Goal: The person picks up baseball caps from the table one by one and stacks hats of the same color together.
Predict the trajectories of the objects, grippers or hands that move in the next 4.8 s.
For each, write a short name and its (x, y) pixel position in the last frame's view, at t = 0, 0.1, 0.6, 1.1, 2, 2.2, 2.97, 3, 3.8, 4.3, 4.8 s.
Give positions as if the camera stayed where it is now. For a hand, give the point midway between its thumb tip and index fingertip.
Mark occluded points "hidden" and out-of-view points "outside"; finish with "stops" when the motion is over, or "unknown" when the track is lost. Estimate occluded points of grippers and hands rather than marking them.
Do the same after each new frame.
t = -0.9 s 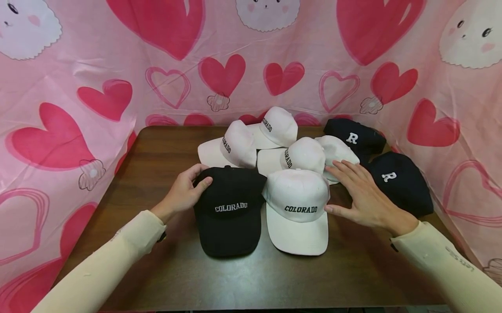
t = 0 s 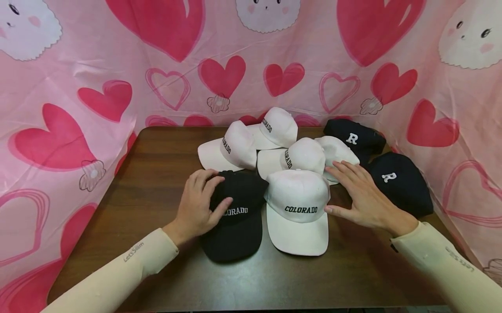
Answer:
left hand: (226, 189) (237, 198) (240, 204) (234, 203) (232, 203) (232, 202) (231, 197) (231, 197) (226, 192) (231, 192) (242, 194)

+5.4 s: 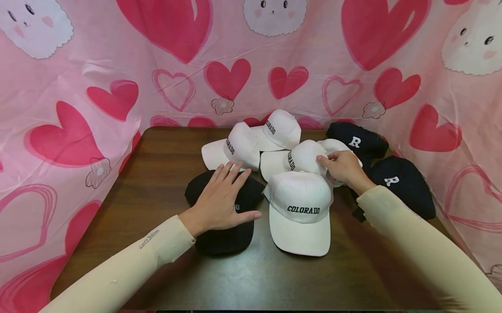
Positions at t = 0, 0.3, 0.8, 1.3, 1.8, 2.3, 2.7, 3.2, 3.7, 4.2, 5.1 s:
white COLORADO cap: (299, 158) (299, 159) (299, 158) (304, 155) (311, 146) (317, 135) (318, 135) (318, 141) (317, 154) (314, 174) (311, 199)
right hand: (323, 160) (322, 163) (322, 153) (322, 142) (329, 129) (341, 118) (348, 115) (354, 120) (354, 128) (346, 147) (336, 172)

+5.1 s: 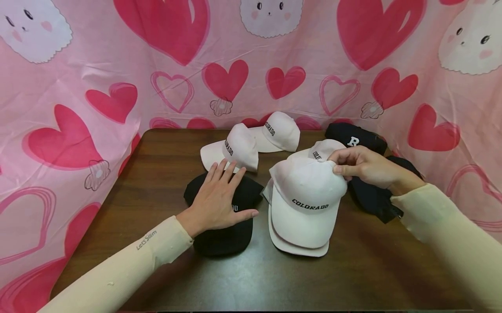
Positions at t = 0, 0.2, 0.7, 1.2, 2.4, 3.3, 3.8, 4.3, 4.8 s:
white COLORADO cap: (307, 199) (307, 204) (303, 209) (301, 211) stops
right hand: (333, 172) (331, 174) (321, 177) (313, 184) (299, 194) (314, 175) (330, 159) (337, 152) (342, 149)

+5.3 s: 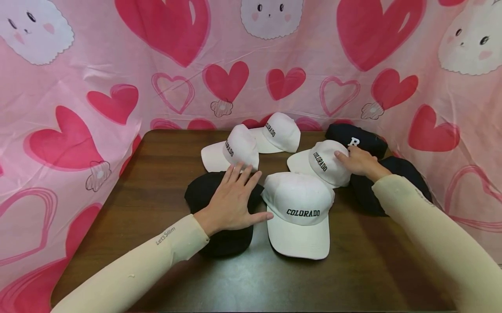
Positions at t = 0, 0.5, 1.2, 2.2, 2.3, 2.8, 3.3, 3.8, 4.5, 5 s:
white COLORADO cap: (324, 163) (322, 165) (327, 159) (340, 144) (340, 142) (343, 141) (337, 147) (326, 166) (316, 190) (313, 201)
right hand: (346, 149) (345, 152) (346, 136) (366, 112) (368, 110) (375, 103) (366, 109) (348, 125) (327, 152) (324, 161)

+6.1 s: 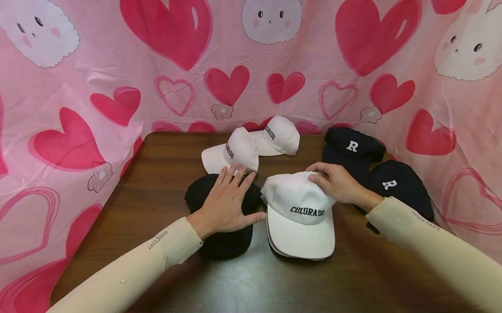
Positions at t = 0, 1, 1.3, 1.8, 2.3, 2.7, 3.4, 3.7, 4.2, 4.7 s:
right hand: (308, 177) (289, 198) (286, 209) (285, 208) (284, 206) (283, 205) (288, 197) (301, 189) (319, 189) (327, 193)

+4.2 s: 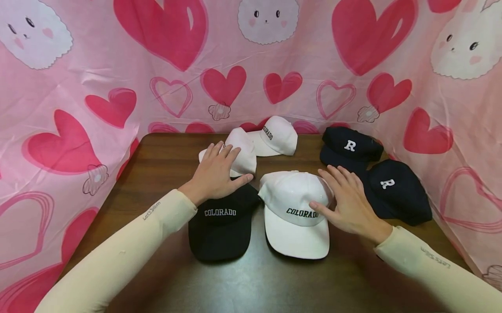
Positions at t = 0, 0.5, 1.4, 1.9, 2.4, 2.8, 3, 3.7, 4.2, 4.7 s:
white COLORADO cap: (237, 152) (237, 152) (237, 152) (242, 154) (240, 155) (236, 158) (235, 157) (235, 150) (242, 138) (258, 138)
left hand: (244, 163) (245, 153) (241, 146) (240, 147) (234, 150) (231, 149) (230, 147) (229, 137) (231, 121) (247, 118)

